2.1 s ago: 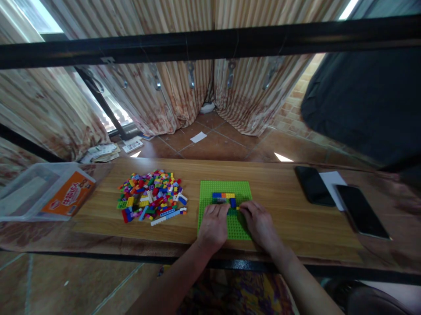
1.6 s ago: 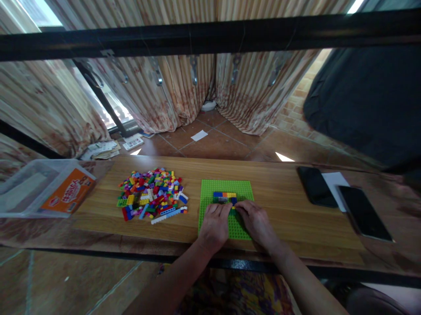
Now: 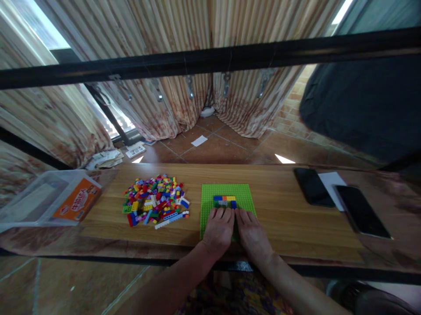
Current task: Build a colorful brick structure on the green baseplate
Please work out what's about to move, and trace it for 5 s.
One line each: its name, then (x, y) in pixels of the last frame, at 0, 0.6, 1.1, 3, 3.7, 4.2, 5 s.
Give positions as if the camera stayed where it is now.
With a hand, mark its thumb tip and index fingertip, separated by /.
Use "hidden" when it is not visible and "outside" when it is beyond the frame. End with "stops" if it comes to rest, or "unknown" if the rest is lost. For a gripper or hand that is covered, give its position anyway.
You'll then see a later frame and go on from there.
left hand: (232, 221)/(234, 212) (200, 224)/(202, 208) (203, 227)/(206, 215) (161, 226)/(166, 215) (164, 223)/(165, 213) (163, 224)/(163, 212) (160, 229)/(160, 214)
right hand: (242, 224)/(232, 212) (249, 207)/(242, 198) (205, 192)/(212, 179) (194, 248)/(188, 240) unknown

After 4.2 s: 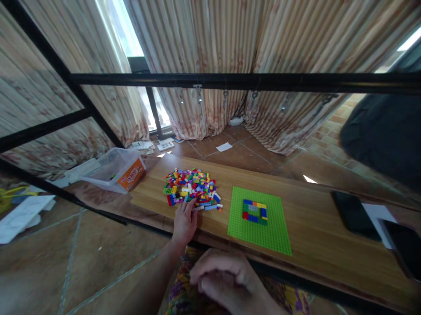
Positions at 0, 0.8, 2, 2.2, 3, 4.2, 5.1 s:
yellow rectangular brick: (174, 190) (174, 190) (174, 190) (174, 190) (185, 188) (253, 209) (253, 211)
left hand: (196, 210)/(197, 199) (193, 213)/(195, 200) (192, 215)/(195, 203) (179, 204)/(180, 193) (188, 194)/(187, 181) (246, 222)/(244, 209) (249, 225)/(251, 210)

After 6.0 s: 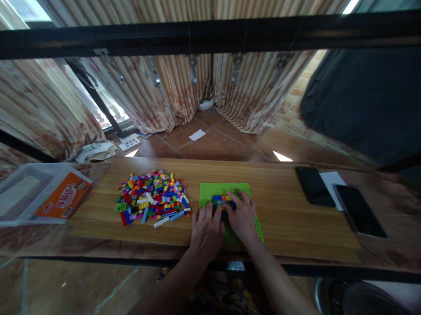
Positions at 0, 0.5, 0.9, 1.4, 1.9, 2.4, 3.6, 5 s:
long red brick: (124, 219) (124, 219) (124, 219) (123, 221) (122, 221) (206, 256) (222, 211) (224, 212)
left hand: (220, 222)/(221, 207) (214, 223)/(215, 204) (180, 246)/(184, 229) (122, 229)/(115, 218) (127, 225)/(122, 218) (207, 272)/(206, 249) (214, 227)/(218, 210) (225, 231)/(223, 211)
right hand: (228, 203)/(228, 193) (242, 198)/(240, 191) (251, 220)/(247, 215) (246, 227)/(245, 220) (244, 226)/(242, 220) (215, 254)/(210, 261) (228, 211)/(224, 212) (231, 206)/(238, 201)

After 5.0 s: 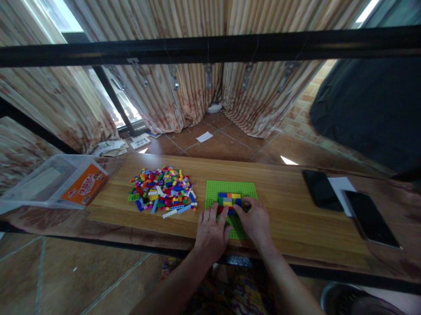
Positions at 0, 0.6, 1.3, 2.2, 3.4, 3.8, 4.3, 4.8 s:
left hand: (229, 227)/(228, 208) (228, 224)/(227, 207) (244, 232)/(238, 206) (182, 260)/(189, 242) (170, 201)/(171, 189) (176, 192)/(179, 182) (143, 199)/(146, 189) (143, 205)/(145, 198)
right hand: (236, 204)/(242, 200) (235, 205)/(240, 202) (252, 198)/(246, 198) (251, 206)/(248, 202) (250, 211)/(248, 207) stops

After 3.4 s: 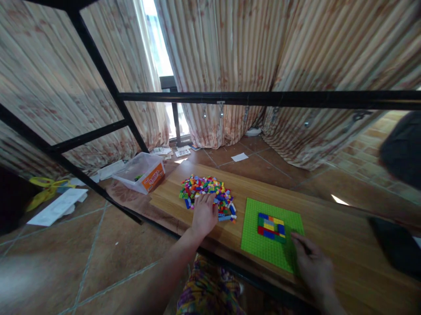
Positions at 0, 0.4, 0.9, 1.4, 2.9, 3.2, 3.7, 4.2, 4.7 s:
small yellow brick: hidden hidden hidden hidden (260, 221) (259, 223) (220, 212) (199, 197) hidden
left hand: (215, 205)/(216, 195) (219, 199)/(221, 191) (192, 197)/(195, 190) (191, 202)/(192, 197) (261, 225)/(263, 218) (260, 233)/(262, 219) (220, 219)/(221, 209) (199, 202)/(196, 195) (190, 199)/(191, 191)

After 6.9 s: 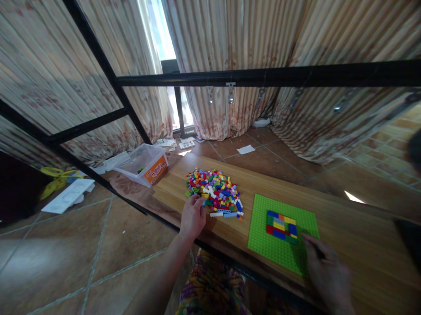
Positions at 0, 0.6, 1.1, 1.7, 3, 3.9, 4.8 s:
green brick: hidden (206, 201) (232, 220) (263, 250) (249, 262) hidden hidden
left hand: (203, 207)/(206, 199) (204, 204)/(206, 200) (229, 221)/(233, 221) (262, 257)/(261, 245) (249, 252)/(247, 247) (208, 206)/(209, 200) (198, 187)/(197, 188)
right hand: (305, 243)/(303, 238) (306, 242)/(301, 238) (306, 241)/(302, 235) (262, 261)/(262, 244) (254, 252)/(249, 253) (231, 204)/(227, 203) (238, 217)/(235, 218)

